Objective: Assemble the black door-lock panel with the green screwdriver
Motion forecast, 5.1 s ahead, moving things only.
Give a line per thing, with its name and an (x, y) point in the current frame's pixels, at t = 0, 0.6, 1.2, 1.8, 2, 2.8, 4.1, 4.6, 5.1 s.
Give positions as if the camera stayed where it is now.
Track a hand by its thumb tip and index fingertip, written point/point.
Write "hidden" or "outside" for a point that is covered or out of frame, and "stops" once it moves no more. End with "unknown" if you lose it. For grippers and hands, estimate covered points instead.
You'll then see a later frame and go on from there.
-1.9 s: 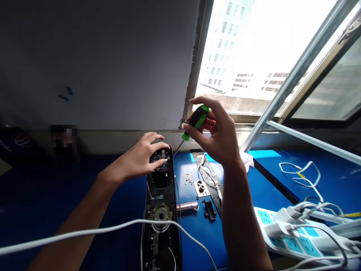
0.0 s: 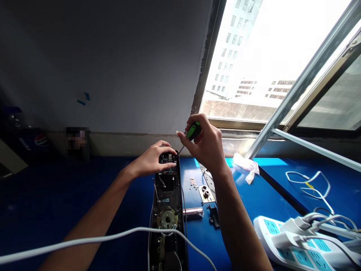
green and black screwdriver: (191, 133) (190, 135) (189, 134) (189, 133) (190, 134) (189, 133) (212, 129) (220, 155) (219, 148)
left hand: (177, 165)/(177, 156) (178, 165)/(177, 155) (178, 165)/(177, 155) (178, 166)/(177, 156) (178, 166)/(177, 156) (177, 166)/(177, 156) (181, 159)/(182, 159) (193, 182)/(196, 189) (194, 174)/(197, 176)
right hand: (184, 135)/(186, 127) (185, 137)/(183, 129) (183, 137)/(182, 125) (186, 139)/(181, 121) (184, 138)/(182, 125) (186, 138)/(183, 122) (207, 134)/(207, 114) (216, 157)/(209, 144) (214, 151)/(208, 133)

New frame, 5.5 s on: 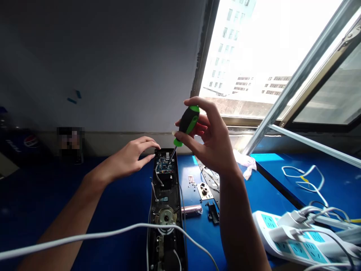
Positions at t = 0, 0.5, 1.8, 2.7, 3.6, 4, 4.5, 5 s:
green and black screwdriver: (185, 127) (158, 127) (157, 128) (163, 130) (161, 132) (164, 132) (163, 132) (167, 131)
left hand: (159, 157)/(162, 150) (153, 159)/(160, 155) (158, 162)/(160, 144) (159, 162)/(160, 144) (159, 163)/(160, 144) (159, 163)/(160, 142) (160, 162)/(160, 142) (159, 162)/(159, 146)
right hand: (180, 135)/(184, 104) (155, 134)/(152, 110) (150, 134)/(150, 110) (153, 132)/(157, 120) (155, 134)/(153, 125) (160, 135)/(157, 125) (156, 134)/(153, 117) (163, 136)/(154, 118)

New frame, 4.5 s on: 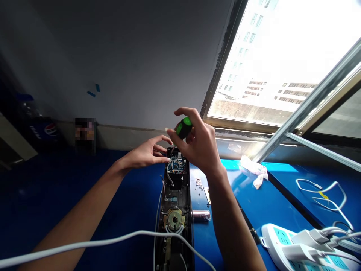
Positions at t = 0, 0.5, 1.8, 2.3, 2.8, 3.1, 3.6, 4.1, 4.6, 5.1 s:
green and black screwdriver: (182, 130) (186, 130) (186, 130) (185, 131) (206, 124) (229, 125) (241, 161) stops
left hand: (173, 161)/(172, 141) (172, 160)/(171, 144) (171, 163)/(172, 146) (171, 163)/(172, 147) (177, 159)/(177, 147) (183, 158)/(184, 158) (203, 183)/(204, 191) (200, 190)/(203, 191) (198, 184)/(200, 189) (197, 181)/(198, 185)
right hand: (175, 132)/(174, 115) (181, 135)/(175, 116) (180, 136)/(179, 119) (179, 135)/(178, 116) (199, 125)/(205, 109) (219, 127)/(226, 110) (236, 161)/(229, 148) (241, 163)/(235, 150) (239, 163)/(233, 150) (238, 164)/(232, 151)

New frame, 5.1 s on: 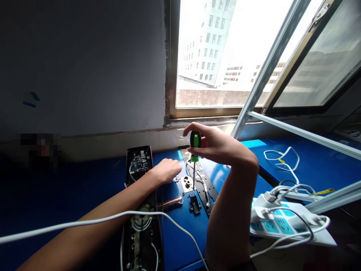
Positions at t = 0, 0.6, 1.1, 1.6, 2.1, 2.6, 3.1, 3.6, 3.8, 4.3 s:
green and black screwdriver: (195, 148) (193, 149) (190, 148) (186, 150) (169, 149) (159, 152) (156, 151) (161, 186) (162, 190) (162, 198)
black door-lock panel: (142, 215) (142, 215) (142, 215) (142, 215) (141, 218) (127, 212) (132, 199) (130, 198) stops
left hand: (170, 174)/(172, 178) (170, 173)/(172, 178) (175, 169)/(174, 174) (179, 165)/(174, 170) (159, 185)/(159, 165) (146, 170)/(147, 156) (148, 157)/(147, 147) (140, 171)/(146, 161) (141, 170)/(146, 160) (127, 168)/(127, 167)
right hand: (191, 151)/(185, 140) (189, 151)/(184, 140) (187, 151)/(182, 140) (182, 151)/(178, 142) (166, 150)/(165, 143) (157, 153)/(157, 147) (158, 154)/(155, 150) (159, 187)/(156, 181) (160, 188)/(158, 184) (156, 180)/(159, 179)

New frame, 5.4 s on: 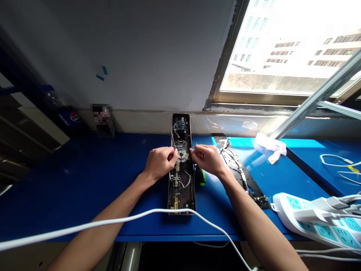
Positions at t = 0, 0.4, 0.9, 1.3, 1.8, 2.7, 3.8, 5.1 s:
green and black screwdriver: (200, 175) (200, 175) (200, 175) (200, 175) (200, 175) (205, 151) (228, 131) (215, 132)
black door-lock panel: (182, 164) (182, 164) (182, 164) (182, 164) (182, 164) (181, 169) (190, 191) (192, 183)
left hand: (177, 151)/(170, 162) (175, 150)/(170, 158) (175, 150)/(170, 158) (175, 150)/(170, 158) (175, 149)/(170, 157) (175, 143)/(167, 131) (185, 150)/(178, 134) (199, 138)/(199, 126)
right hand: (192, 151)/(201, 159) (192, 151)/(201, 159) (192, 150)/(202, 158) (192, 151)/(202, 158) (194, 148)/(203, 156) (203, 152)/(205, 148) (222, 129)/(236, 119) (210, 134)/(212, 127)

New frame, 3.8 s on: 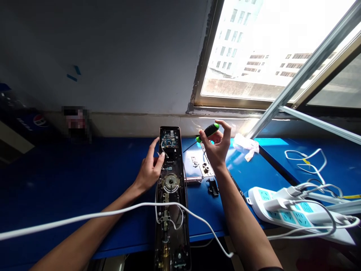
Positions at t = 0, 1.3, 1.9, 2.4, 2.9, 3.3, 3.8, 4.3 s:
green and black screwdriver: (206, 134) (195, 133) (195, 133) (194, 133) (195, 133) (196, 130) (198, 127) (206, 107)
black door-lock panel: (171, 194) (173, 187) stops
left hand: (166, 153)/(160, 138) (181, 141)/(180, 130) (180, 140)/(183, 136) (181, 145)/(184, 145) (181, 145)/(184, 145) (181, 146)/(184, 145) (180, 146)/(183, 145) (179, 157)/(183, 149)
right hand: (201, 132)/(213, 122) (191, 136)/(193, 130) (191, 136)/(194, 129) (190, 136)/(194, 129) (190, 136)/(194, 130) (192, 135)/(195, 128) (195, 131)/(196, 122) (200, 105)/(205, 96)

